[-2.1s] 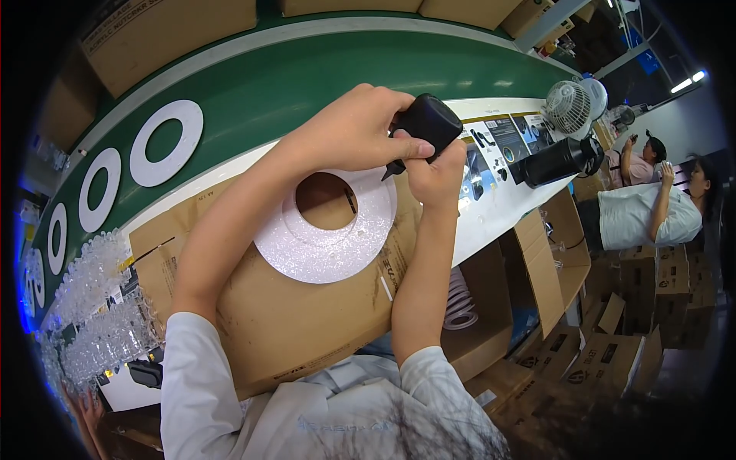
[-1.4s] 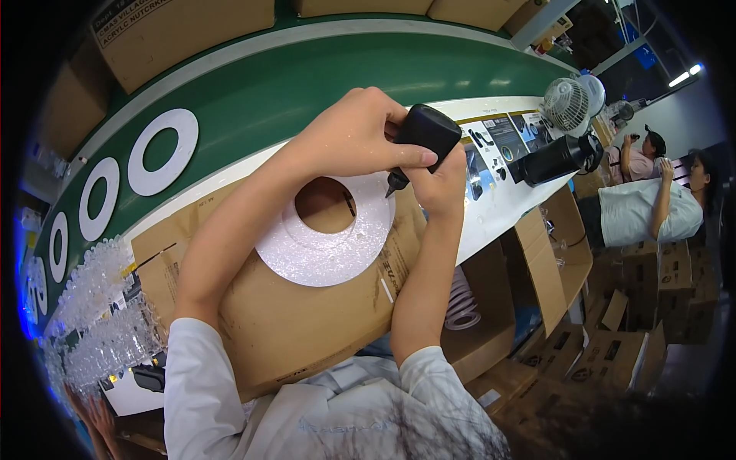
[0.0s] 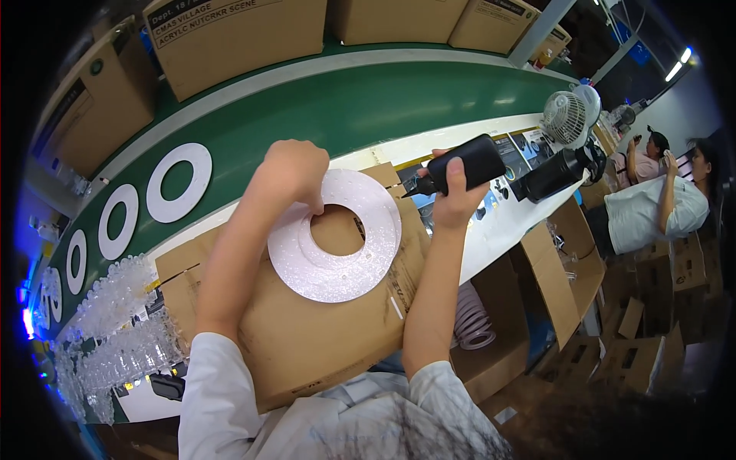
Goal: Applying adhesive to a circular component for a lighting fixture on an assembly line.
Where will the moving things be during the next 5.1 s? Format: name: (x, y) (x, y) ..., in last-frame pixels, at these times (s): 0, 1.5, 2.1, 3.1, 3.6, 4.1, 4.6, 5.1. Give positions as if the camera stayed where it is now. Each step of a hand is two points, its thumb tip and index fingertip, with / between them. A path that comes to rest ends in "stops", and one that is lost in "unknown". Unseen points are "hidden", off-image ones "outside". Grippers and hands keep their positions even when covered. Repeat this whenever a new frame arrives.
black glue bottle: (462, 166) (412, 164) (428, 163) (429, 163) (425, 159) (421, 159) (420, 158) (413, 159)
white glittery ring: (332, 236) (224, 136) stops
left hand: (310, 213)/(303, 186) (405, 180)/(397, 164) (413, 183)/(411, 165) (418, 178)/(418, 159) (409, 170)/(413, 148) (408, 169)/(412, 149) (406, 168)/(411, 148) (399, 172)/(403, 149)
right hand: (452, 158)/(458, 144) (394, 174)/(393, 164) (406, 171)/(410, 156) (407, 170)/(409, 165) (401, 162)/(401, 157) (396, 163)/(402, 153) (396, 162)/(401, 152) (389, 165)/(396, 149)

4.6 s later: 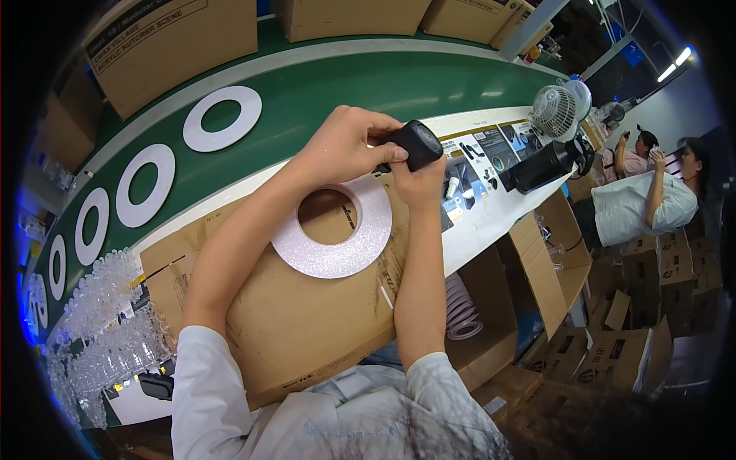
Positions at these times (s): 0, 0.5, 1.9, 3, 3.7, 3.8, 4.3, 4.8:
black glue bottle: (412, 146) (405, 147) (403, 141) (340, 160) (349, 155) (354, 149) (419, 139) (410, 148)
white glittery ring: (330, 221) (330, 221) (330, 221) (330, 221) (330, 221) (330, 221) (329, 218) (314, 217)
left hand: (398, 156)/(403, 136) (392, 160)/(395, 137) (396, 153)/(407, 103) (380, 145)/(341, 144) (373, 146)/(340, 144) (381, 143)/(358, 135) (313, 200)/(301, 176) (313, 192)/(318, 158)
right hand: (387, 150)/(393, 140) (380, 153)/(387, 137) (370, 147)/(377, 130) (320, 165)/(323, 157) (316, 167)/(322, 160) (324, 158)/(332, 144) (413, 123)/(416, 124) (397, 140)/(399, 140)

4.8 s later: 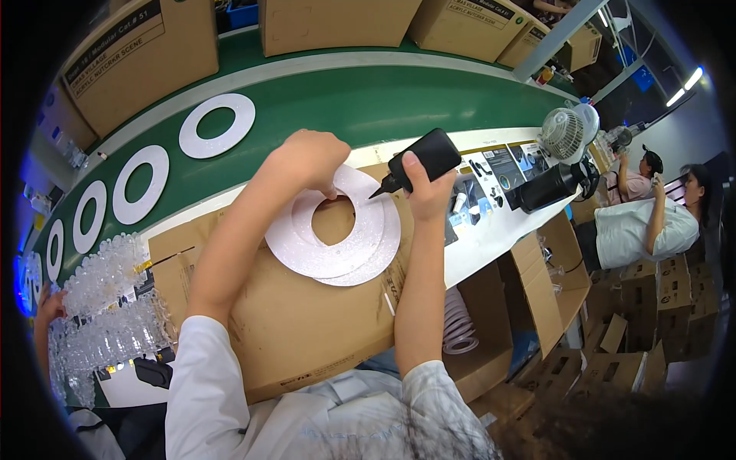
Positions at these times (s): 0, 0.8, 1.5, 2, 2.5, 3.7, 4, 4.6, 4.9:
black glue bottle: (423, 161) (407, 163) (408, 165) (405, 164) (404, 163) (418, 163) stops
left hand: (326, 197)/(333, 163) (381, 190)/(385, 161) (387, 188)/(387, 162) (390, 184)/(389, 164) (386, 184)/(391, 162) (404, 180)/(411, 160) (407, 187)/(412, 166) stops
right hand: (411, 153)/(412, 153) (383, 165)/(391, 161) (382, 167)/(394, 162) (381, 165)/(389, 162) (380, 165)/(386, 162) (391, 164)/(400, 156) (396, 167)/(405, 157) (397, 172)/(400, 163) (394, 168)/(399, 161)

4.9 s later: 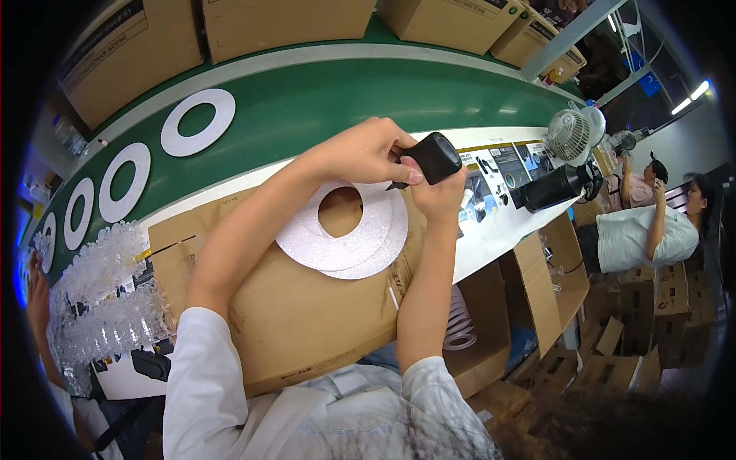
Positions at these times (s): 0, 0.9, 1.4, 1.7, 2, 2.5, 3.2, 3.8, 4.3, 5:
black glue bottle: (429, 160) (406, 140) (405, 141) (405, 143) (399, 142) (399, 143) (407, 140) (397, 140) stops
left hand: (416, 181)/(419, 162) (404, 161)/(401, 150) (411, 153)/(419, 136) (413, 152)/(415, 143) (408, 151)/(404, 144) (407, 152)/(404, 144) (413, 151)/(415, 132) (391, 144)/(404, 131) stops
right hand: (404, 163)/(409, 155) (380, 140)/(386, 137) (380, 142)/(384, 138) (384, 141)/(389, 135) (381, 143)/(385, 135) (381, 145)/(386, 135) (382, 140)/(390, 133) (378, 139)/(386, 138) stops

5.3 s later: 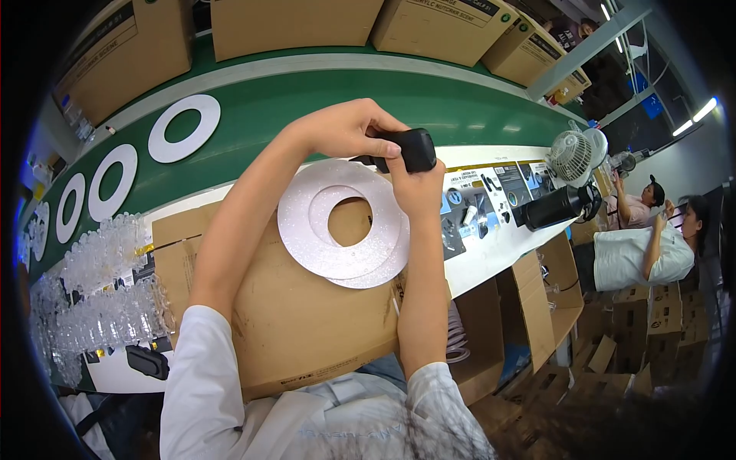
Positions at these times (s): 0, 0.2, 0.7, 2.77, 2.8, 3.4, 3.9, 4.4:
black glue bottle: (407, 152) (403, 151) (399, 151) (392, 209) (391, 210) (386, 207) (383, 207) (402, 205)
left hand: (400, 155)/(414, 141) (397, 154)/(410, 142) (394, 153)/(408, 142) (360, 242)/(354, 204) (361, 245)/(356, 209) (379, 246)/(358, 222) (376, 242)/(359, 220) (398, 244)/(371, 217)
right hand: (387, 149)/(393, 147) (384, 148)/(391, 149) (381, 149)/(388, 151) (380, 220)/(379, 196) (378, 222)/(377, 197) (372, 223)/(372, 200) (371, 223)/(368, 203) (387, 216)/(388, 194)

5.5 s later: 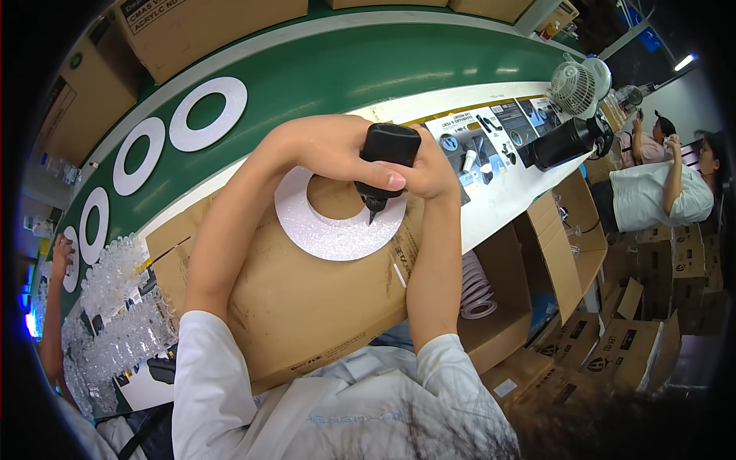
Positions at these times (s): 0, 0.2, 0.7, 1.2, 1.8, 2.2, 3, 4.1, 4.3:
black glue bottle: (386, 159) (387, 159) (390, 156) (416, 141) (413, 141) (412, 140) (421, 136) (413, 129) (412, 129)
left hand: (393, 184)/(370, 170) (399, 187)/(376, 173) (395, 183)/(375, 171) (418, 180)/(368, 154) (412, 172)/(379, 155) (411, 168)/(381, 152) (423, 170)/(388, 150) (406, 158)/(385, 133) (406, 157)/(384, 134)
right hand: (377, 171)/(373, 152) (378, 173)/(373, 154) (380, 170)/(377, 155) (396, 151)/(404, 137) (395, 150)/(405, 132) (395, 150)/(401, 135) (401, 147)/(408, 138) (387, 134)/(394, 127) (390, 135)/(395, 128)

